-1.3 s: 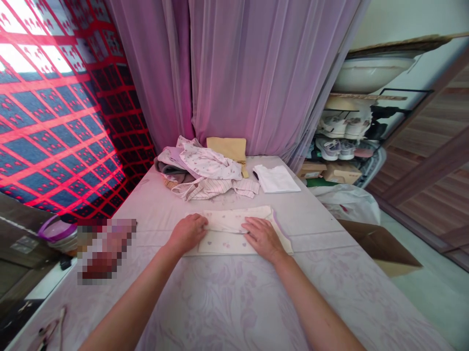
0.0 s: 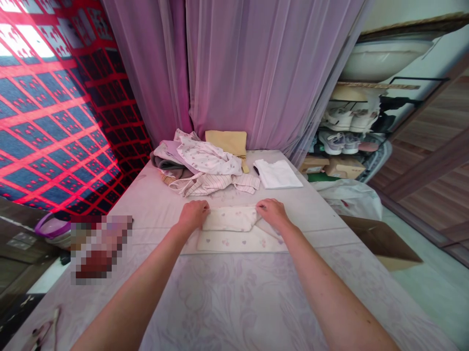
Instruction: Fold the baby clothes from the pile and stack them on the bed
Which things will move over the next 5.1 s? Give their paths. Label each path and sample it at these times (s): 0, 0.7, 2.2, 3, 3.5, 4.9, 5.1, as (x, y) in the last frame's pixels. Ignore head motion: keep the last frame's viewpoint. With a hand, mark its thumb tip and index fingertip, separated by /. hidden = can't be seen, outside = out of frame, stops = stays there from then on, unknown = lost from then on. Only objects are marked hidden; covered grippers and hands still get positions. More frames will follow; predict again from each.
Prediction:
left hand: (207, 211)/(207, 212) (226, 227)/(225, 214) (203, 208)/(200, 206) (236, 221)/(239, 213) (240, 232)/(246, 223) (209, 210)/(209, 211) (204, 209)/(205, 210)
right hand: (258, 207)/(256, 209) (234, 225)/(231, 213) (266, 204)/(262, 203) (262, 209)/(255, 206) (256, 213)/(247, 210) (253, 207)/(250, 205) (257, 204)/(255, 207)

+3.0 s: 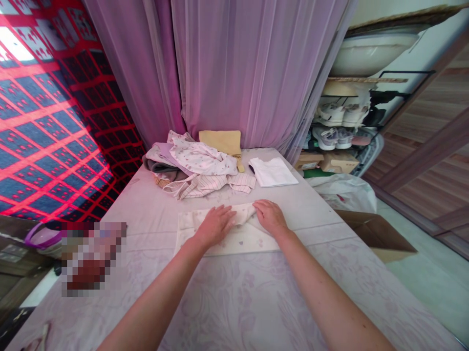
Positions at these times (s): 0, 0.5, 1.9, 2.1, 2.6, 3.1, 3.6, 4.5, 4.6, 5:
left hand: (232, 222)/(235, 214) (236, 232)/(242, 223) (204, 212)/(205, 212) (200, 211)/(201, 212) (206, 215)/(209, 208) (198, 226)/(200, 225) (196, 249)/(202, 243) (195, 257)/(200, 252) (196, 258)/(199, 252) (224, 247)/(230, 236)
right hand: (258, 208)/(252, 206) (252, 213)/(243, 210) (249, 207)/(246, 205) (254, 203)/(252, 206) (248, 204)/(245, 199) (250, 221)/(245, 215) (273, 233)/(266, 230) (266, 241)/(262, 239) (266, 240)/(262, 239) (248, 240)/(242, 234)

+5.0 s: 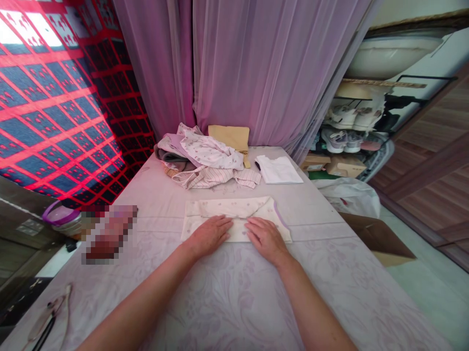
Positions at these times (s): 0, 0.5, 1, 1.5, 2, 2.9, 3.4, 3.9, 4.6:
left hand: (227, 234)/(233, 225) (219, 236)/(225, 224) (206, 214)/(207, 215) (209, 214)/(210, 213) (218, 212)/(217, 201) (220, 216)/(214, 201) (224, 215)/(222, 200) (223, 219)/(221, 206) (214, 218)/(212, 206)
right hand: (251, 231)/(245, 225) (252, 229)/(246, 222) (242, 216)/(239, 216) (239, 213)/(235, 212) (239, 208)/(239, 199) (232, 209)/(234, 199) (255, 207)/(256, 197) (239, 211)/(240, 200) (239, 210)/(240, 200)

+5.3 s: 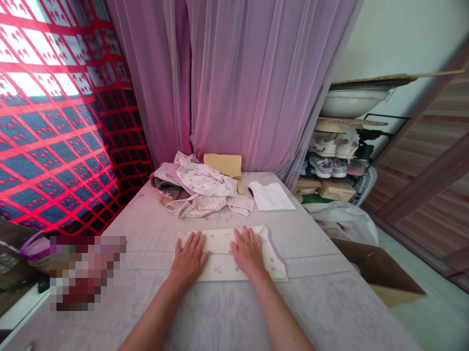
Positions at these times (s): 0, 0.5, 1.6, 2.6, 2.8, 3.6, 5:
right hand: (233, 242)/(236, 230) (245, 235)/(248, 229) (282, 233)/(275, 228) (259, 232)/(260, 221) (248, 235)/(251, 226) (251, 233)/(254, 225) (237, 257)/(231, 251)

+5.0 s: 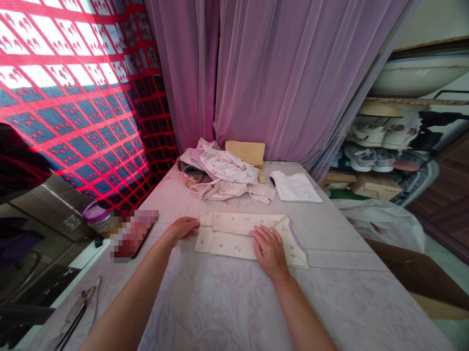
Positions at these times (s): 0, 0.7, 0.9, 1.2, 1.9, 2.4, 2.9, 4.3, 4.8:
cream baby top with small printed pattern: (248, 238) (248, 237) (251, 239) (254, 238) (259, 232) (278, 234) (279, 237) (250, 234) (250, 235)
left hand: (203, 223)/(201, 225) (213, 224)/(208, 223) (212, 221)/(212, 223) (213, 215)/(218, 219) (224, 209)/(235, 215) (241, 220)/(244, 223) (257, 224)/(251, 209) (233, 227)/(228, 236) (237, 234)/(228, 237)
right hand: (256, 240)/(249, 233) (241, 238)/(234, 227) (227, 229)/(222, 217) (216, 219)/(215, 217) (248, 225)/(241, 215) (296, 234)/(291, 224) (299, 237)/(292, 227) (278, 236)/(274, 243) (271, 243)/(270, 247)

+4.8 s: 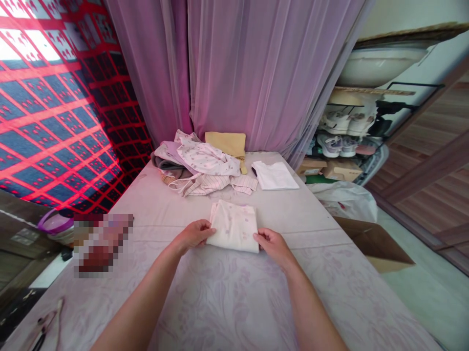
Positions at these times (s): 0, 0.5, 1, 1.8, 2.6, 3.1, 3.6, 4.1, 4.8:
left hand: (219, 229)/(211, 232) (216, 219)/(213, 226) (224, 214)/(217, 219) (217, 205)/(214, 213) (218, 202)/(214, 209) (216, 204)/(213, 209) (213, 231)/(210, 237) (217, 234)/(209, 242) (217, 224)/(218, 216)
right hand: (254, 233)/(253, 237) (256, 224)/(253, 230) (249, 219)/(251, 224) (254, 210)/(253, 218) (254, 210)/(253, 213) (256, 211)/(254, 212) (258, 238)/(256, 243) (255, 242)/(259, 252) (256, 230)/(254, 224)

